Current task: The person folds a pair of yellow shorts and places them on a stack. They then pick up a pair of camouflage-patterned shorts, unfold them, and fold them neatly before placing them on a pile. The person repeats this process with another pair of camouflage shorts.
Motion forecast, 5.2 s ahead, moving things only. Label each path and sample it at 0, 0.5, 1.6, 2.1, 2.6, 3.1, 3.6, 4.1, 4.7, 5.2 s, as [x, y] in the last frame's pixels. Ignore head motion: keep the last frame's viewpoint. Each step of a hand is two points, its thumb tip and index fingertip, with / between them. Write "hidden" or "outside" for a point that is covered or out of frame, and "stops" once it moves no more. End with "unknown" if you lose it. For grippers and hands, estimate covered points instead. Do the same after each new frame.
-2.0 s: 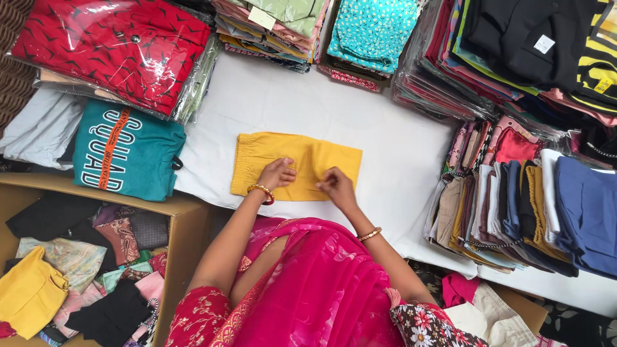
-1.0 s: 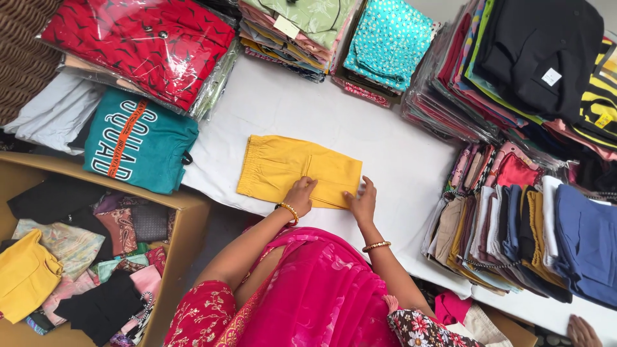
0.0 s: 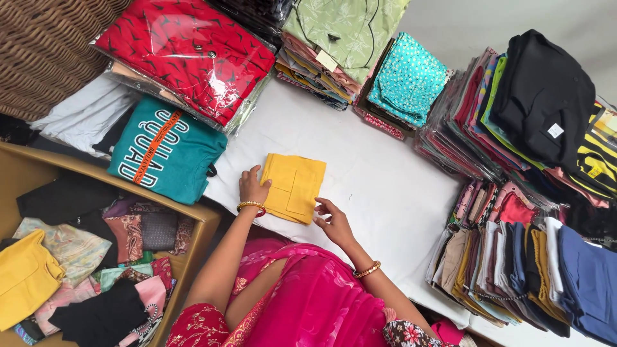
yellow shorts: [293, 187] [296, 162] [301, 184] [342, 209] outside outside outside [575, 333] [584, 341] [597, 326]
left hand: [269, 183]/[259, 166] [297, 164]/[300, 150] [280, 193]/[270, 184] [310, 211]/[312, 215] [347, 226]/[350, 225] [368, 239]/[370, 238] [384, 254]/[385, 252] [382, 256]/[383, 254] [482, 238]/[475, 234] [550, 239]/[527, 238]
right hand: [313, 219]/[316, 199] [313, 206]/[316, 191] [316, 203]/[318, 205] [361, 226]/[355, 216] outside [601, 341]/[602, 328] outside [565, 312]/[587, 295] [575, 325]/[586, 300] [586, 316]/[608, 295]

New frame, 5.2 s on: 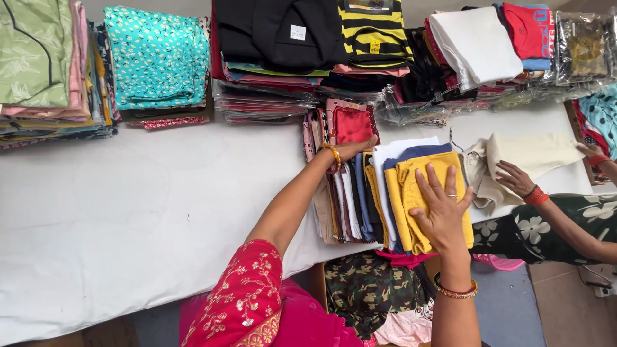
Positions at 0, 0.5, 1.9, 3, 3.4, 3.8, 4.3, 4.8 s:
camouflage pants with black waistband: [371, 289] [371, 289] [371, 289] [371, 289] [371, 289] [367, 287] [363, 284] [358, 280]
left hand: [374, 139]/[374, 143] [371, 153]/[369, 158] [234, 223]/[238, 211] [207, 278]/[202, 273] [192, 287]/[185, 284] [191, 282]/[182, 280] [196, 280]/[188, 277] [200, 282]/[194, 276]
right hand: [406, 208]/[420, 170] [396, 203]/[403, 173] [502, 262]/[507, 259] [306, 280]/[311, 272] [305, 291]/[306, 285] unknown

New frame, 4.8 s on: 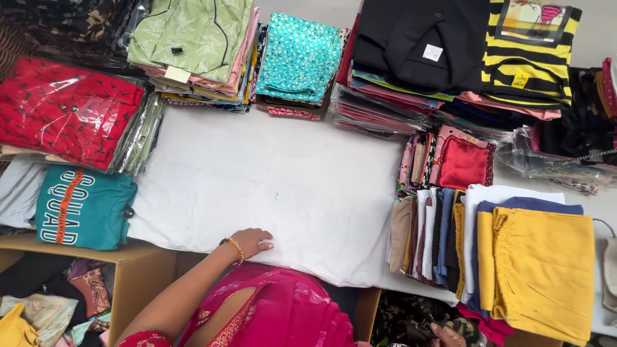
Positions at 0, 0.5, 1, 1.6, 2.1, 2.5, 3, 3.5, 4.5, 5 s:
camouflage pants with black waistband: [419, 318] [136, 215] [190, 191] [177, 187] [206, 199] [205, 200] [212, 203] [209, 210] [196, 210] [185, 213]
left hand: [273, 245]/[270, 239] [253, 202]/[267, 203] [231, 196]/[234, 191] [199, 186]/[185, 176] [248, 204]/[262, 185] [228, 173]/[216, 143] [245, 172]/[244, 155] [225, 182]/[235, 165] [241, 166]/[223, 134] [232, 172]/[201, 143]
right hand: [436, 325]/[429, 322] [253, 314]/[239, 271] [322, 247]/[335, 223] [354, 195]/[360, 172] [296, 196]/[303, 187] [304, 165]/[306, 167] [302, 155]/[307, 155] [326, 176]/[329, 171] [256, 197]/[256, 190] [247, 190]/[252, 180]

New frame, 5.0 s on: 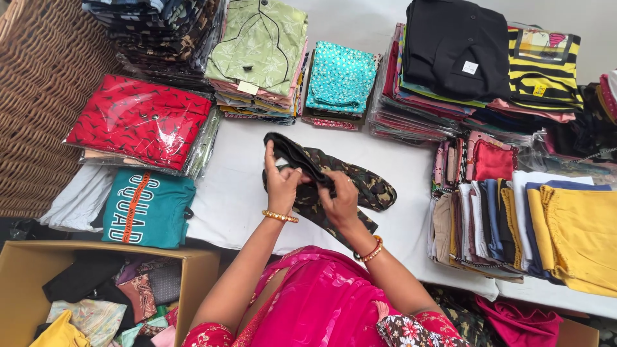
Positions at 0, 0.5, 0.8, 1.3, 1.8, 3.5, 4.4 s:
camouflage pants with black waistband: [326, 183] [324, 194] [298, 160] [278, 155] [280, 137] [243, 124] [309, 174]
left hand: [298, 170]/[269, 143] [303, 173]/[313, 161] [280, 151]/[285, 135] [246, 120]/[225, 106] [274, 123]/[252, 88] [0, 34]/[22, 21] [209, 181]/[212, 171]
right hand: [320, 184]/[326, 175] [324, 184]/[329, 162] [325, 190]/[328, 181] [349, 187]/[348, 181] [284, 222]/[297, 197] [421, 175]/[420, 171] [446, 165]/[459, 159]

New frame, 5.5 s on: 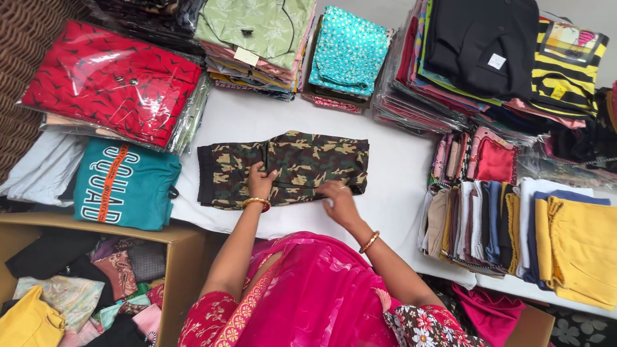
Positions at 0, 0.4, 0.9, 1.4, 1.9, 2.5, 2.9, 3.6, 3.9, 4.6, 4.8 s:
camouflage pants with black waistband: [287, 171] [286, 168] [284, 171] [277, 170] [276, 167] [276, 172] [259, 173] [244, 174] [243, 170] [274, 156] [278, 179]
left hand: [276, 172]/[263, 163] [284, 166]/[276, 156] [260, 163]/[254, 150] [248, 184]/[240, 176] [244, 189]/[234, 177] [240, 184]/[232, 164] [245, 166]/[253, 162] [208, 180]/[201, 171] [214, 174]/[195, 175] [269, 199]/[284, 173] [273, 234]/[278, 202]
right hand: [324, 201]/[318, 191] [362, 197]/[376, 177] [360, 189]/[361, 185] [357, 152]/[354, 145] [354, 140]/[357, 130] [339, 175]/[349, 170] [289, 178]/[293, 156] [308, 202]/[306, 184] [304, 208]/[299, 192] [325, 202]/[322, 193] [326, 202]/[324, 194]

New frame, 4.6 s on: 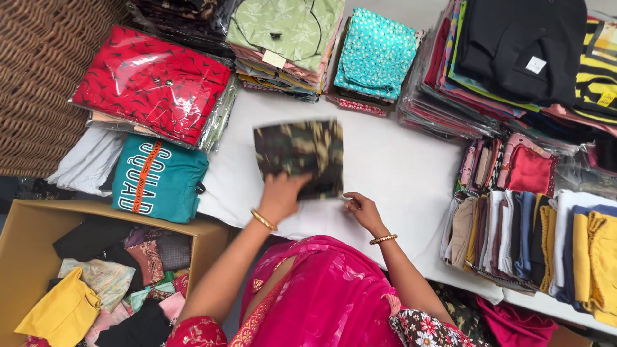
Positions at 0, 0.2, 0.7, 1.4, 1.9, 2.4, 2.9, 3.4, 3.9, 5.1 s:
camouflage pants with black waistband: [300, 158] [302, 181] [305, 183] [307, 185] [307, 176] [304, 176] [307, 176] [306, 182] [308, 176] [309, 184]
left hand: [293, 201]/[309, 176] [294, 235]/[300, 203] [273, 175]/[273, 168] [286, 167]/[288, 151] [282, 169]/[267, 151] [284, 193]/[275, 184] [288, 209]/[282, 200] [276, 212]/[273, 201] [307, 190]/[288, 165] [314, 225]/[317, 202]
right hand: [347, 206]/[344, 196] [348, 205]/[346, 198] [339, 184]/[338, 176] [325, 164]/[328, 151] [333, 178]/[337, 166] [331, 203]/[330, 177] [325, 202]/[334, 179] [331, 205]/[336, 188] [322, 177]/[334, 161] [316, 179]/[316, 158]

